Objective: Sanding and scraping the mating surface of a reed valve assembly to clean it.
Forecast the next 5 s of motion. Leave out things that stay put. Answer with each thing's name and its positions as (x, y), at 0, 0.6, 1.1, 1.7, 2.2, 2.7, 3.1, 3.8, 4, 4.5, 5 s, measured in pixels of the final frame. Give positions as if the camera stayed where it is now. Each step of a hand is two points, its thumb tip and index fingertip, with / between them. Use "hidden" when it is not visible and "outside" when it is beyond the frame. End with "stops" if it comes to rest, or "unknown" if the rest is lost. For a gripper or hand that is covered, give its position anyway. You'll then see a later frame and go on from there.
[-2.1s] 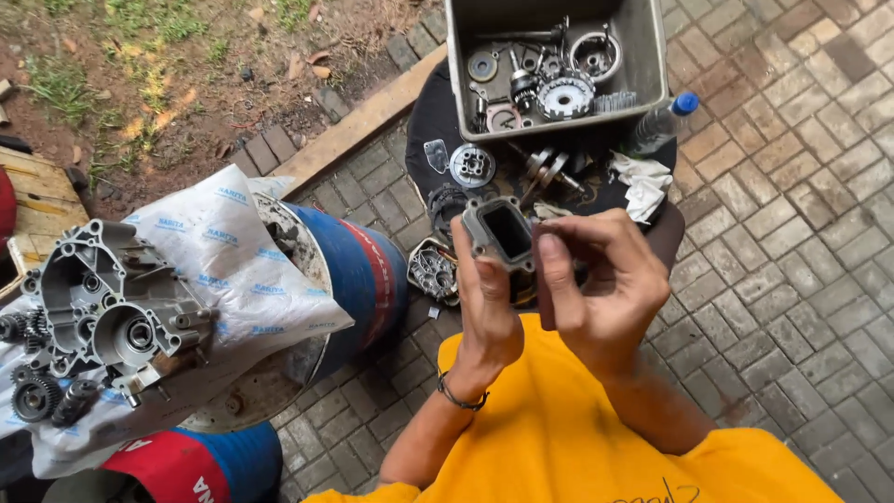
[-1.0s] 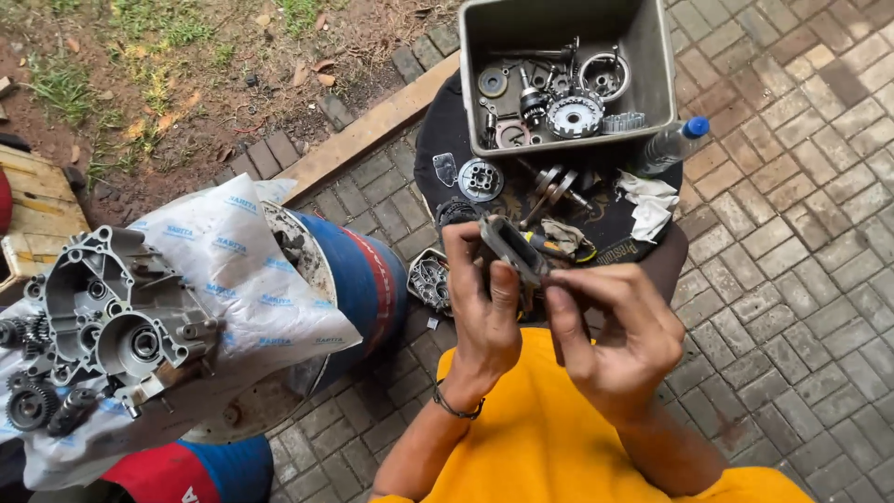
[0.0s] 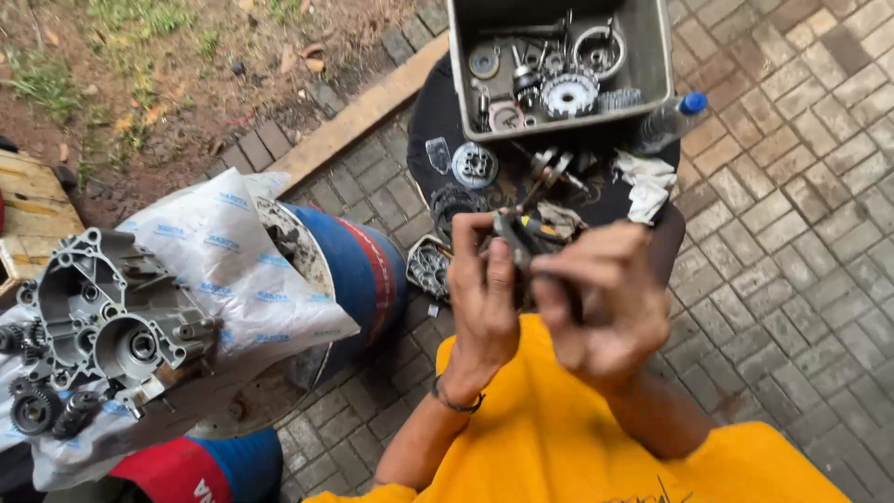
gray metal reed valve assembly: (513, 246) (512, 250) (520, 271) (510, 299) (534, 281) (534, 290) (529, 283) (544, 293) (540, 284) (542, 289) (536, 294)
folded reddish-brown sandpaper: (556, 291) (600, 288) (568, 269) (584, 264) (588, 262) (576, 262) (584, 241) (581, 245) (607, 248) (608, 219) (598, 244)
left hand: (492, 249)/(503, 232) (493, 254)/(506, 208) (522, 317)/(499, 265) (539, 317)/(489, 276) (584, 305)/(506, 202) (606, 319)/(517, 255) (573, 280)/(510, 255) (593, 295)/(531, 264) (584, 289)/(523, 252) (585, 295)/(526, 256) (579, 300)/(524, 260)
right hand: (529, 273)/(536, 263) (640, 292)/(648, 278) (574, 292)/(570, 288) (578, 313)/(564, 319) (607, 262)/(606, 252) (590, 280)/(595, 280) (588, 269)/(565, 282) (603, 265)/(581, 281) (634, 278)/(614, 291) (626, 236)/(597, 244) (611, 278)/(580, 292)

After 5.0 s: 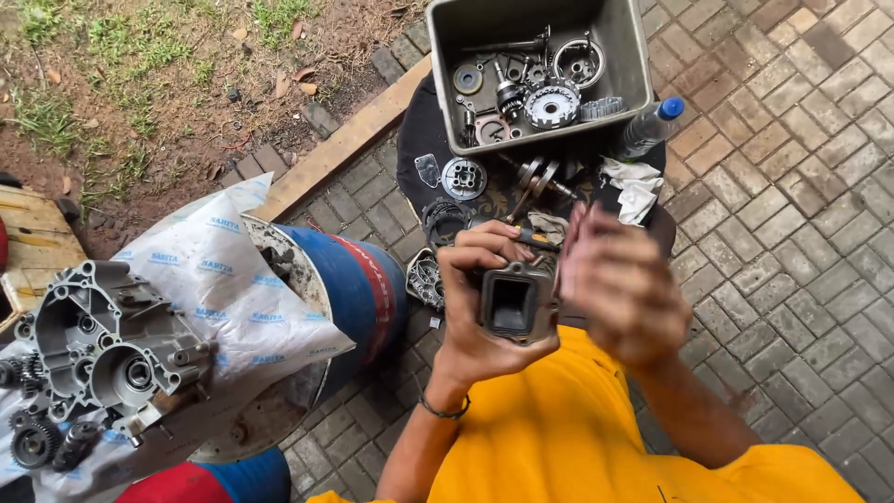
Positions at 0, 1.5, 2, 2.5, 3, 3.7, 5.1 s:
gray metal reed valve assembly: (514, 303) (511, 296) (509, 285) (509, 287) (509, 289) (515, 299) (516, 307)
folded reddish-brown sandpaper: (571, 251) (576, 225) (584, 216) (559, 272) (572, 262) (575, 246) (559, 277)
left hand: (559, 307)/(499, 271) (565, 301)/(491, 268) (467, 255)/(493, 252) (475, 254)/(489, 259) (467, 258)/(485, 260) (484, 261)/(500, 264) (502, 258)/(516, 268)
right hand: (585, 285)/(558, 300) (590, 243)/(564, 242) (585, 243)/(552, 242) (548, 331)/(530, 342) (584, 304)/(560, 315) (567, 286)/(549, 289) (555, 284)/(552, 311)

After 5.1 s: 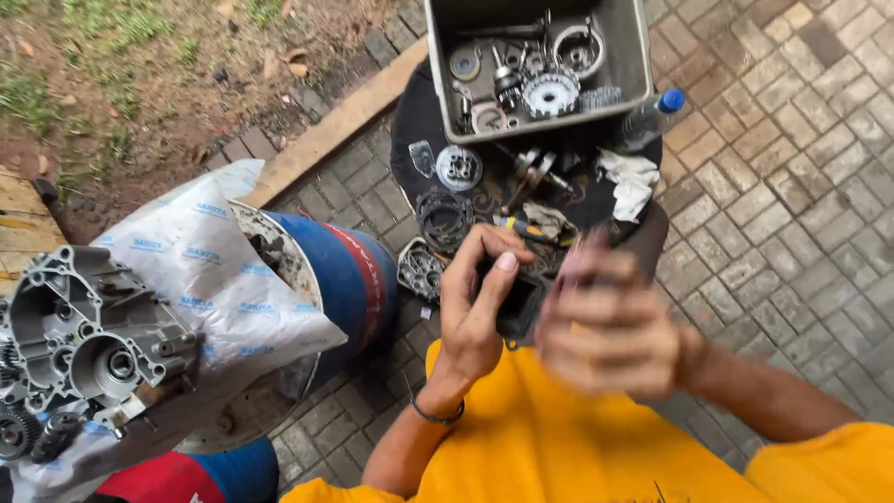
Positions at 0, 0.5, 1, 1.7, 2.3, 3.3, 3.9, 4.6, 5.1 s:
gray metal reed valve assembly: (518, 306) (499, 292) (505, 256) (518, 301) (514, 296) (523, 287) (520, 287) (488, 276) (474, 275)
folded reddish-brown sandpaper: (564, 277) (622, 195) (569, 238) (580, 250) (563, 284) (572, 248) (586, 210) (513, 262) (481, 297)
left hand: (505, 255)/(519, 266) (472, 245)/(497, 253) (533, 276)/(494, 210) (528, 286)/(517, 275) (520, 282)/(510, 276) (529, 270)/(521, 270) (526, 289)/(519, 273) (514, 303)/(480, 241) (509, 284)/(489, 240)
right hand: (560, 284)/(556, 311) (664, 189)/(657, 191) (538, 237)/(525, 218) (580, 242)/(552, 222) (567, 316)/(553, 313) (599, 294)/(560, 280) (620, 236)/(592, 230) (510, 294)/(510, 280) (501, 309)/(480, 319)

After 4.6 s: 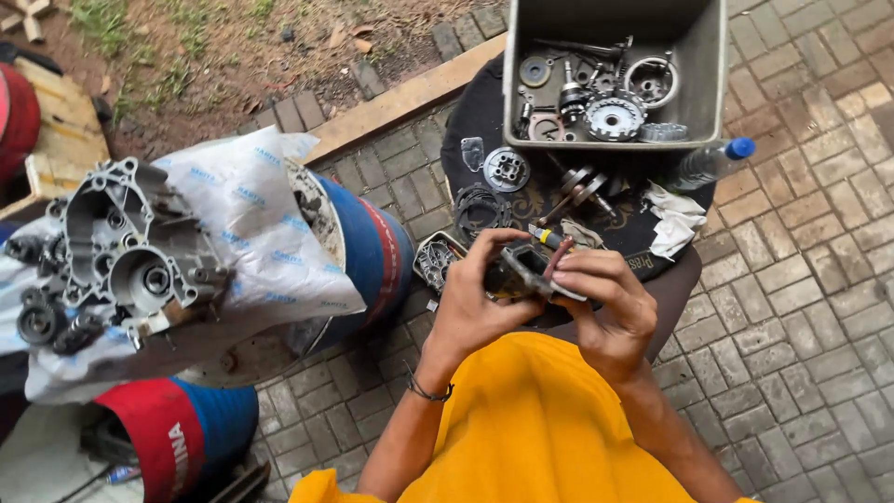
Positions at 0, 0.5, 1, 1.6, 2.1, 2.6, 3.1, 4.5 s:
gray metal reed valve assembly: (528, 271) (511, 268) (548, 263) (561, 240) (561, 239) (563, 245) (565, 260) (574, 258)
folded reddish-brown sandpaper: (559, 261) (523, 288) (569, 288) (575, 277) (582, 271) (584, 271) (650, 251) (640, 235)
left hand: (547, 302)/(527, 236) (544, 284)/(535, 237) (587, 265)/(555, 198) (595, 234)/(572, 185) (597, 225)/(574, 178) (600, 233)/(578, 190) (613, 234)/(587, 205) (603, 242)/(583, 200)
right hand: (549, 292)/(553, 278) (539, 304)/(518, 309) (590, 323)/(556, 318) (590, 318)/(563, 307) (597, 322)/(566, 304) (606, 329)/(572, 309) (653, 251)/(675, 254) (647, 295)/(595, 275)

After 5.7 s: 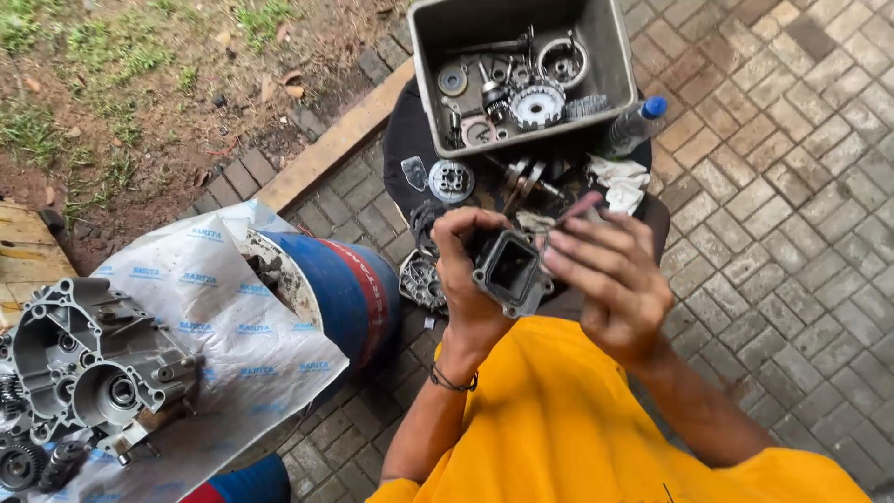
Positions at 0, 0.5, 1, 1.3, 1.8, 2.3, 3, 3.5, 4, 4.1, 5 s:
gray metal reed valve assembly: (511, 272) (510, 273) (507, 306) (506, 283) (500, 283) (486, 287) (493, 255) (498, 284) (504, 293) (498, 289) (471, 290)
folded reddish-brown sandpaper: (576, 214) (570, 220) (584, 205) (594, 212) (569, 238) (550, 261) (574, 226) (541, 281) (543, 291) (554, 248) (583, 217)
left hand: (534, 244)/(492, 229) (537, 253)/(488, 235) (577, 339)/(507, 264) (549, 362)/(536, 254) (509, 322)/(505, 229) (449, 297)/(480, 265) (447, 219)/(523, 197) (458, 231)/(512, 249) (475, 242)/(519, 267) (470, 248)/(507, 275) (422, 256)/(493, 264)
right hand: (593, 271)/(539, 262) (583, 279)/(532, 270) (588, 218)/(590, 206) (592, 251)/(590, 250) (580, 322)/(533, 289) (553, 340)/(513, 321) (586, 231)/(583, 215) (552, 350)/(504, 346) (546, 346)/(506, 355) (564, 322)/(512, 318) (580, 209)/(562, 203)

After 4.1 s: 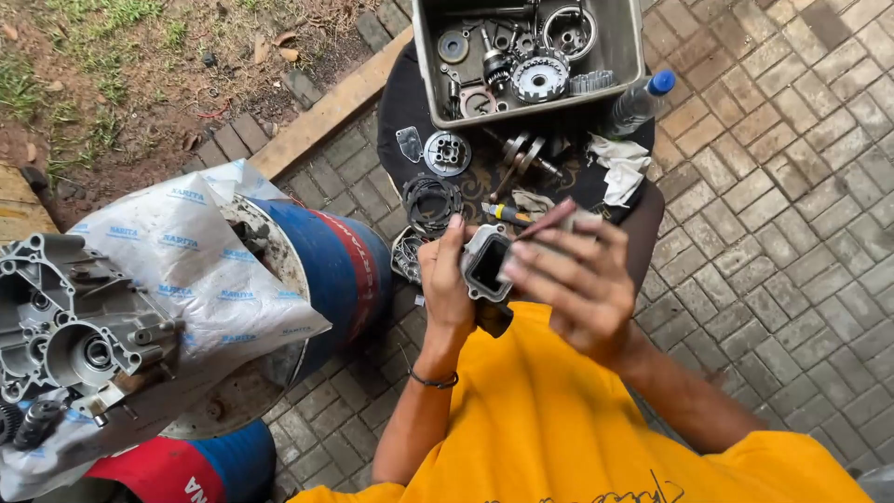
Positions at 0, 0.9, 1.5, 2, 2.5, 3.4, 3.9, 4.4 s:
gray metal reed valve assembly: (487, 265) (461, 266) (498, 225) (515, 186) (598, 144) (592, 177) (606, 68) outside
folded reddish-brown sandpaper: (548, 225) (581, 196) (554, 206) (567, 153) (633, 60) (634, 88) outside outside
left hand: (461, 221)/(498, 251) (412, 228)/(485, 240) (526, 237)/(497, 208) (486, 171)/(511, 166) (567, 137)/(585, 124) (564, 191)/(565, 167) (578, 68)/(589, 43) (688, 3)/outside
right hand: (553, 302)/(500, 295) (578, 187)/(560, 180) (555, 203)/(546, 186) (568, 165)/(552, 157) (668, 88)/(626, 110) (695, 92)/(666, 149) (674, 13)/(653, 47) outside

